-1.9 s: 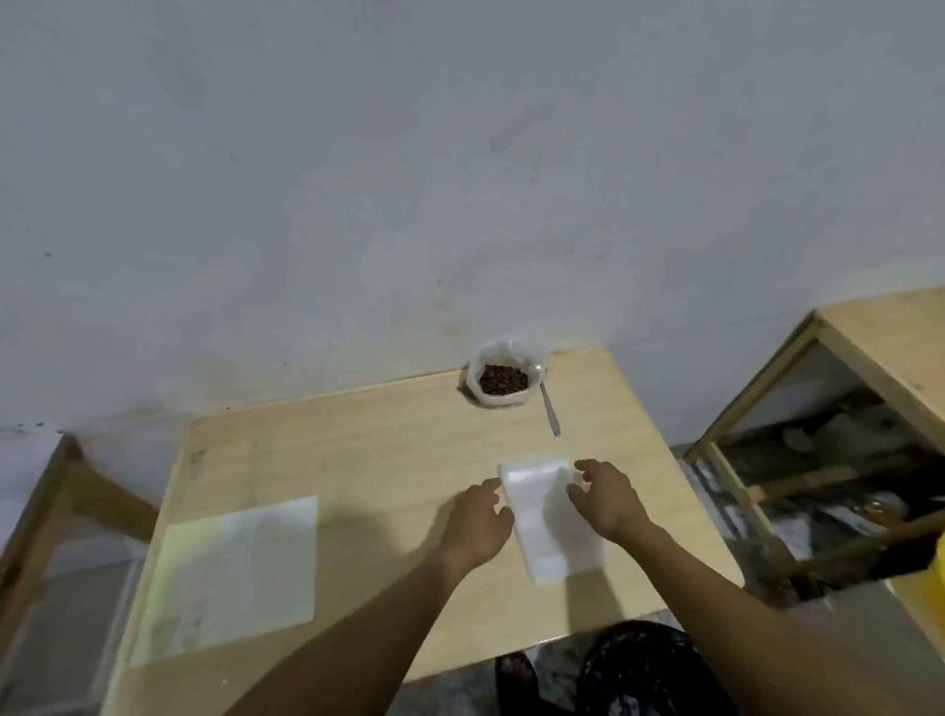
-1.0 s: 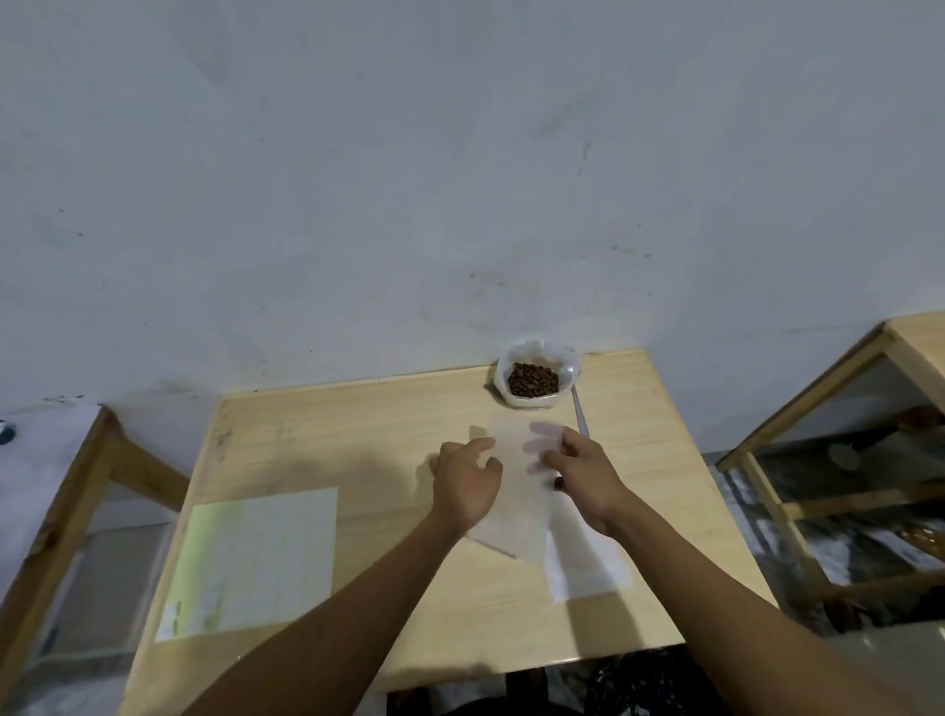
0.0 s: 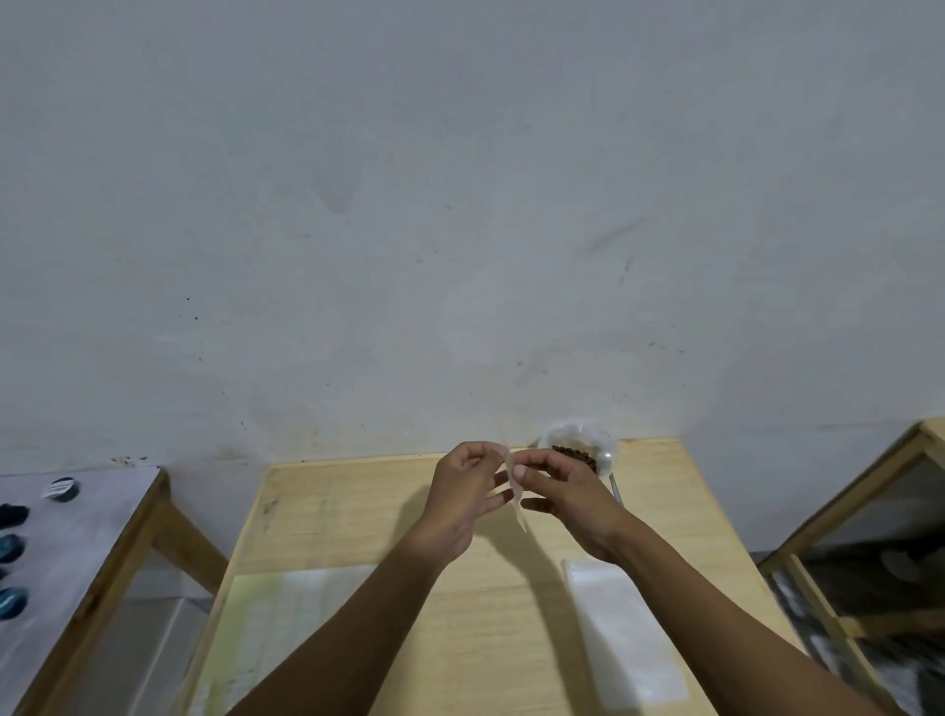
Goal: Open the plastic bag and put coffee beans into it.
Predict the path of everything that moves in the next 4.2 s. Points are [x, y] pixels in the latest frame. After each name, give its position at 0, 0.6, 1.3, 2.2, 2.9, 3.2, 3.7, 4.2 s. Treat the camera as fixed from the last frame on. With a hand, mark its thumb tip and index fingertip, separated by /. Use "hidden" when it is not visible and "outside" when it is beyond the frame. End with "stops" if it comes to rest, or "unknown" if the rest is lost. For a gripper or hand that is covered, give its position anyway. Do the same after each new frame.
clear plastic zip bag: [515, 489] [500, 498] [506, 494] [495, 491] [515, 495] [516, 503] [542, 500] [553, 501]
metal spoon: [614, 486] [614, 486] [614, 486] [614, 486] [614, 486] [614, 486] [615, 478] [646, 481]
left hand: [502, 451]/[503, 452] [500, 464]/[495, 454] [485, 489]/[491, 469] [517, 520]/[487, 441] [525, 520]/[500, 460] [525, 533]/[497, 474] [551, 533]/[517, 478] [560, 531]/[527, 478]
right hand: [513, 469]/[507, 464] [514, 477]/[517, 480] [533, 475]/[520, 469] [527, 475]/[511, 469] [545, 472]/[530, 476] [634, 506]/[635, 507] [632, 499]/[625, 500] [657, 512]/[662, 509]

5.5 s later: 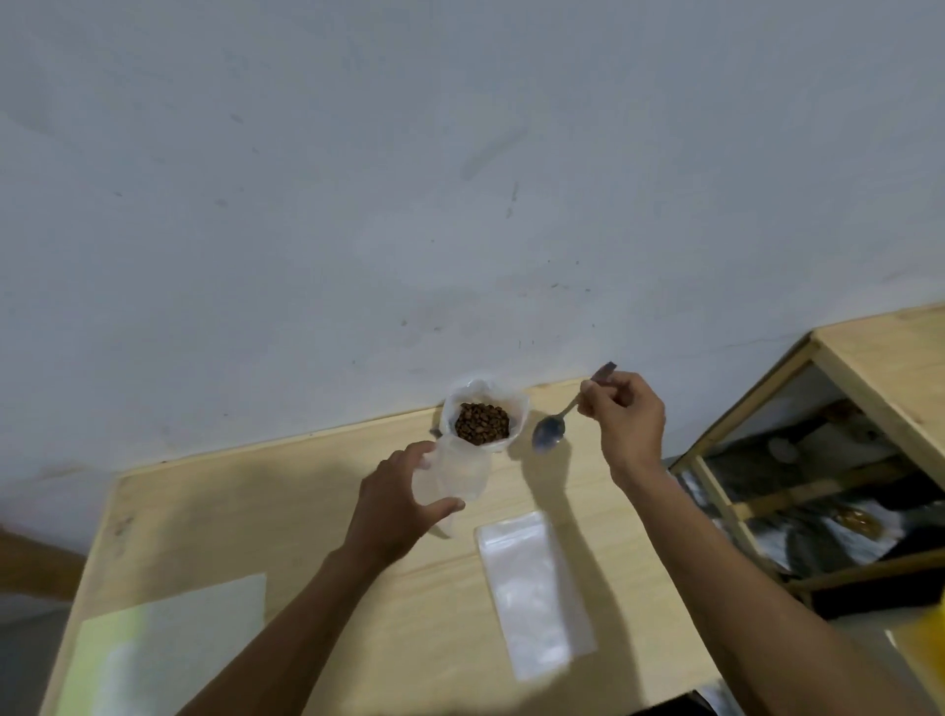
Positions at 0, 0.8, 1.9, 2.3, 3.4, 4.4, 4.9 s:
clear plastic zip bag: [450, 478] [468, 461] [446, 452] [448, 440] [437, 458] [436, 443] [425, 444]
metal spoon: [571, 406] [509, 384] [527, 391] [516, 391] [506, 400] [509, 383] [481, 370]
left hand: [464, 504]/[435, 448] [474, 483]/[458, 424] [456, 470]/[430, 423] [463, 452]/[432, 405] [446, 470]/[420, 431] [449, 454]/[418, 410] [438, 457]/[404, 422]
right hand: [590, 388]/[593, 385] [549, 390]/[548, 382] [580, 393]/[569, 386] [575, 378]/[562, 373] [539, 410]/[529, 402] [569, 372]/[556, 368] [537, 362]/[523, 358]

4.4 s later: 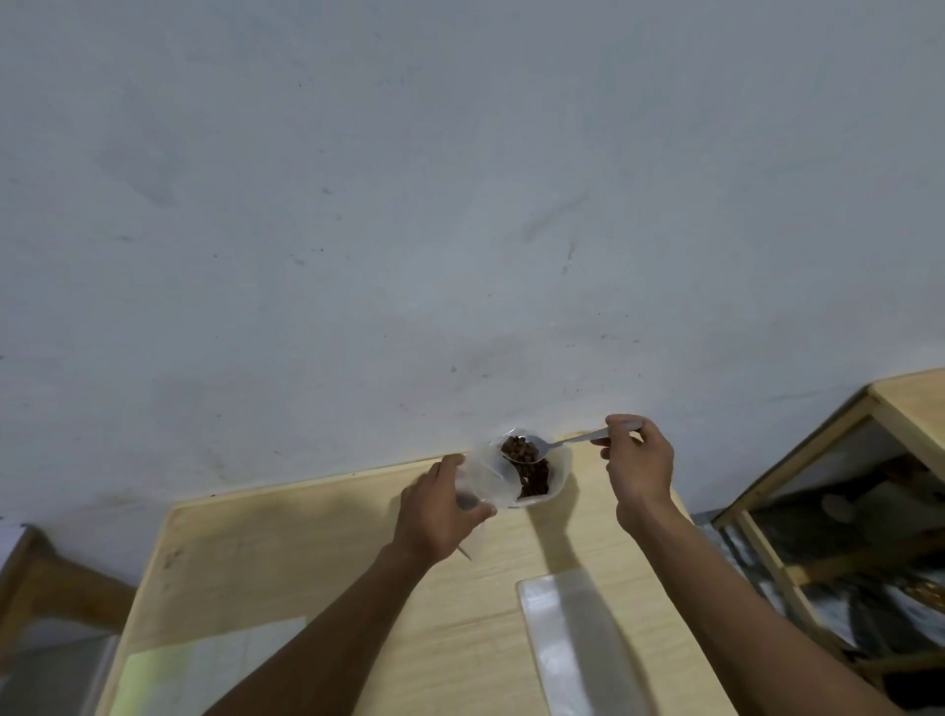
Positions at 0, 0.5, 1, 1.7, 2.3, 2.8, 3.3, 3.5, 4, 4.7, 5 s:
clear plastic zip bag: [481, 492] [468, 496] [469, 486] [470, 484] [486, 501] [465, 543] [464, 551] [466, 540] [476, 530] [451, 534] [434, 544]
metal spoon: [567, 440] [538, 444] [540, 442] [559, 425] [545, 491] [607, 569] [588, 567] [559, 600] stops
left hand: [494, 504]/[463, 456] [484, 507]/[449, 468] [482, 507]/[455, 469] [484, 503]/[451, 459] [503, 506]/[465, 464] [478, 548]/[440, 502] [478, 559]/[440, 507] [486, 545]/[444, 495] [471, 494]/[447, 458] [441, 456]/[441, 459] [436, 455]/[437, 458]
right hand: [620, 426]/[606, 420] [590, 415]/[576, 411] [582, 474]/[571, 468] [620, 444]/[608, 436] [579, 430]/[565, 425] [652, 530]/[641, 521] [629, 538]/[637, 539] [617, 519]/[638, 512] [513, 469]/[506, 463] [486, 448]/[488, 457] [465, 464]/[469, 464]

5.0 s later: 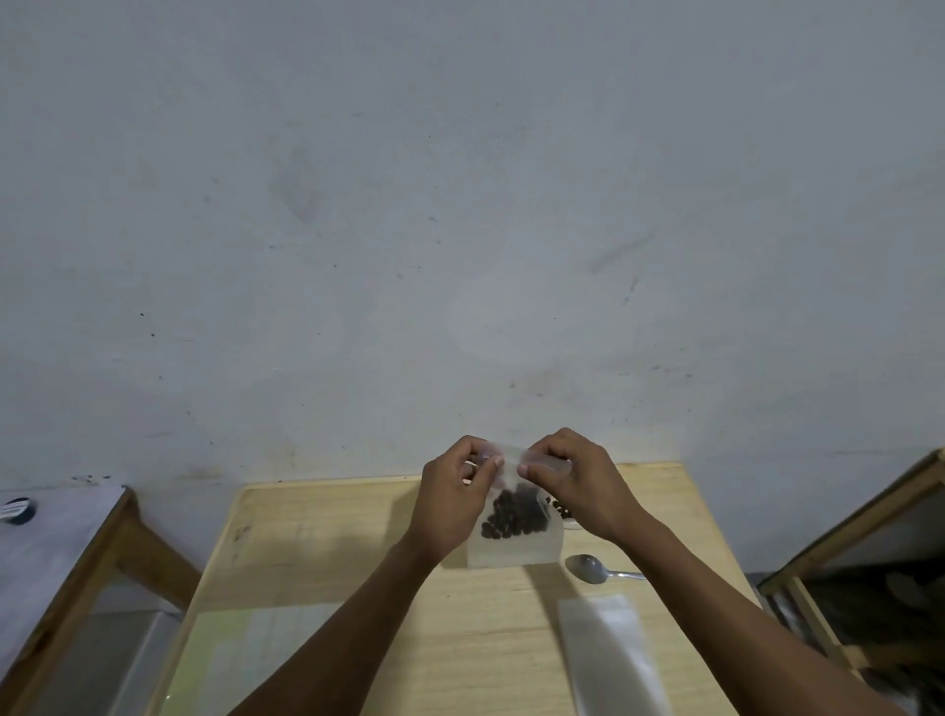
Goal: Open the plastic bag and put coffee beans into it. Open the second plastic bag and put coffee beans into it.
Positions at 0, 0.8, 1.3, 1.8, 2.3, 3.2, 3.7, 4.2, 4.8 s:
clear plastic zip bag: [515, 506] [485, 525] [463, 529] [470, 547] [452, 657] [466, 658] stops
clear plastic zip bag: [611, 664] [611, 664] [611, 664] [611, 664] [611, 664] [614, 681] [564, 608] [517, 493] [516, 486]
left hand: [496, 456]/[497, 459] [464, 460]/[469, 465] [441, 461]/[440, 459] [437, 530]/[434, 487] [424, 656]/[422, 614] [589, 662]/[570, 632] [547, 550]/[551, 553] [511, 454]/[512, 459] [511, 450]/[504, 450]
right hand: [522, 467]/[526, 468] [516, 477]/[523, 487] [514, 463]/[512, 479] [506, 506]/[507, 517] [501, 656]/[498, 603] [634, 655]/[645, 640] [596, 589]/[571, 551] [511, 469]/[512, 469] [519, 476]/[524, 488]

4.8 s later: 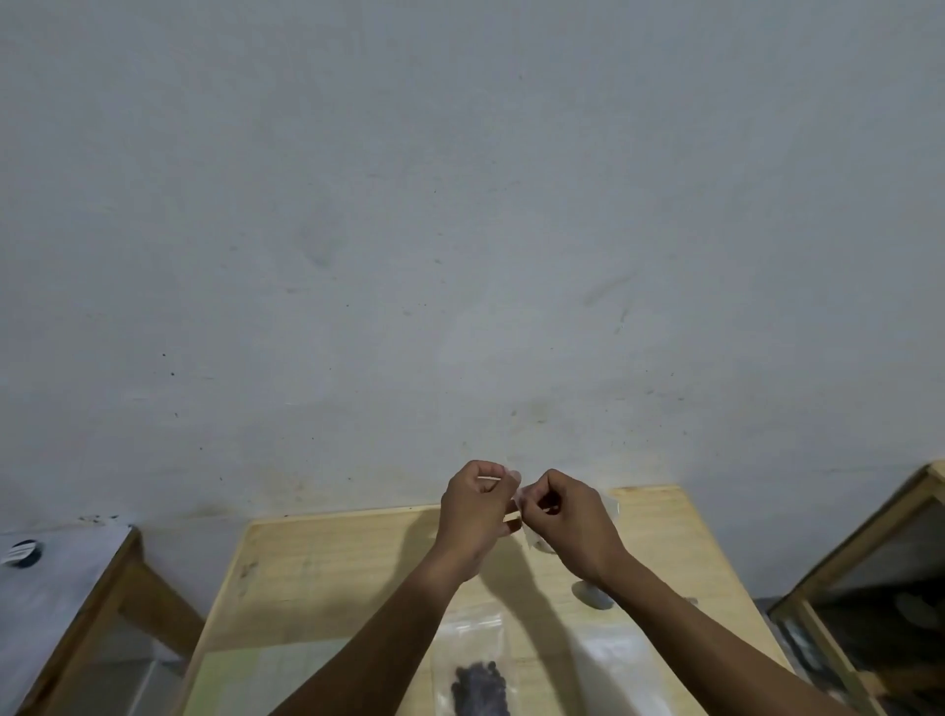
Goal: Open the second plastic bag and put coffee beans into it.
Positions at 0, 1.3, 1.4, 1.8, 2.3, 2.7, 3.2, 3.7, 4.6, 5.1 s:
clear plastic zip bag: [521, 509] [510, 508] [511, 508] [555, 475] [520, 505] [519, 506] [513, 493] [507, 501] [498, 535] [523, 562]
metal spoon: [605, 596] [605, 596] [605, 596] [605, 596] [605, 596] [605, 596] [605, 596] [605, 596] [605, 596] [628, 590]
left hand: [516, 475]/[509, 475] [503, 494]/[499, 485] [503, 496]/[497, 487] [457, 511]/[461, 502] [516, 484]/[517, 510] [498, 516]/[480, 528] [533, 519]/[484, 453] [536, 526]/[493, 456] [516, 561]/[491, 509] [533, 597]/[510, 539]
right hand: [524, 500]/[529, 511] [517, 502]/[511, 520] [519, 503]/[512, 520] [581, 480]/[578, 497] [519, 492]/[522, 509] [549, 492]/[547, 506] [534, 490]/[518, 486] [531, 493]/[507, 503] [639, 543]/[629, 533] [643, 598]/[633, 589]

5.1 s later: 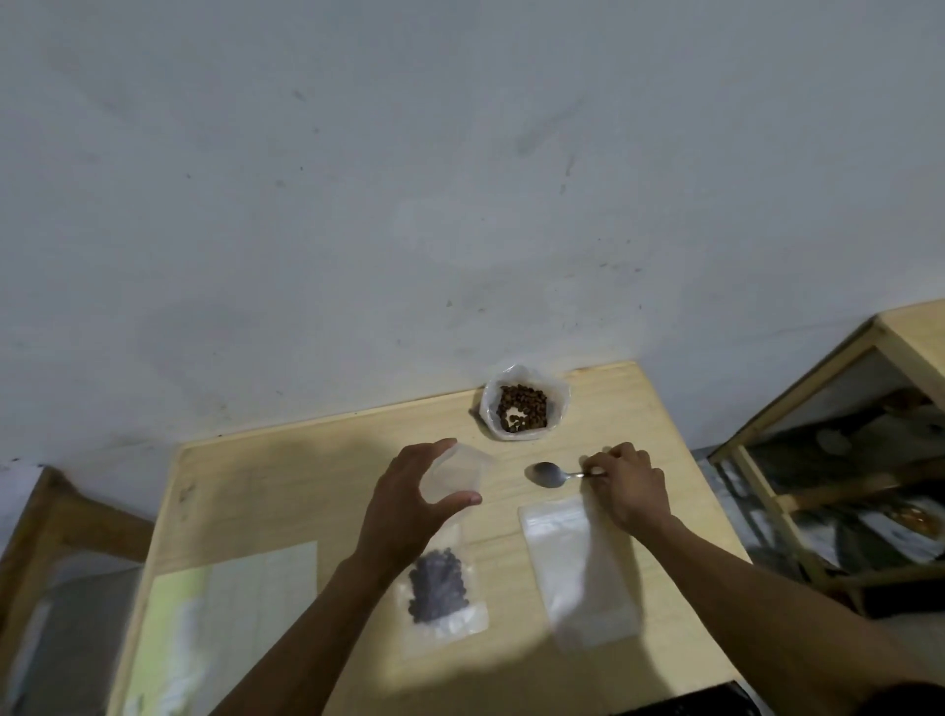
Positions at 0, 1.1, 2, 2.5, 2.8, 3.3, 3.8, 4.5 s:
clear plastic zip bag: [452, 474] [458, 447] [489, 430] [492, 429] [482, 425] [473, 407] [463, 397] [465, 424]
metal spoon: [574, 475] [528, 356] [547, 364] [554, 389] [566, 368] [529, 354] [501, 349] [563, 360]
left hand: [477, 494]/[452, 439] [485, 469]/[464, 418] [509, 451]/[494, 402] [513, 448]/[495, 401] [505, 442]/[477, 398] [494, 419]/[462, 372] [486, 410]/[453, 361] [483, 447]/[458, 402]
right hand: [593, 474]/[584, 466] [614, 358]/[604, 363] [576, 398]/[562, 394] [588, 415]/[566, 411] [614, 400]/[592, 392] [590, 376]/[568, 370] [578, 366]/[554, 364] [624, 385]/[606, 376]

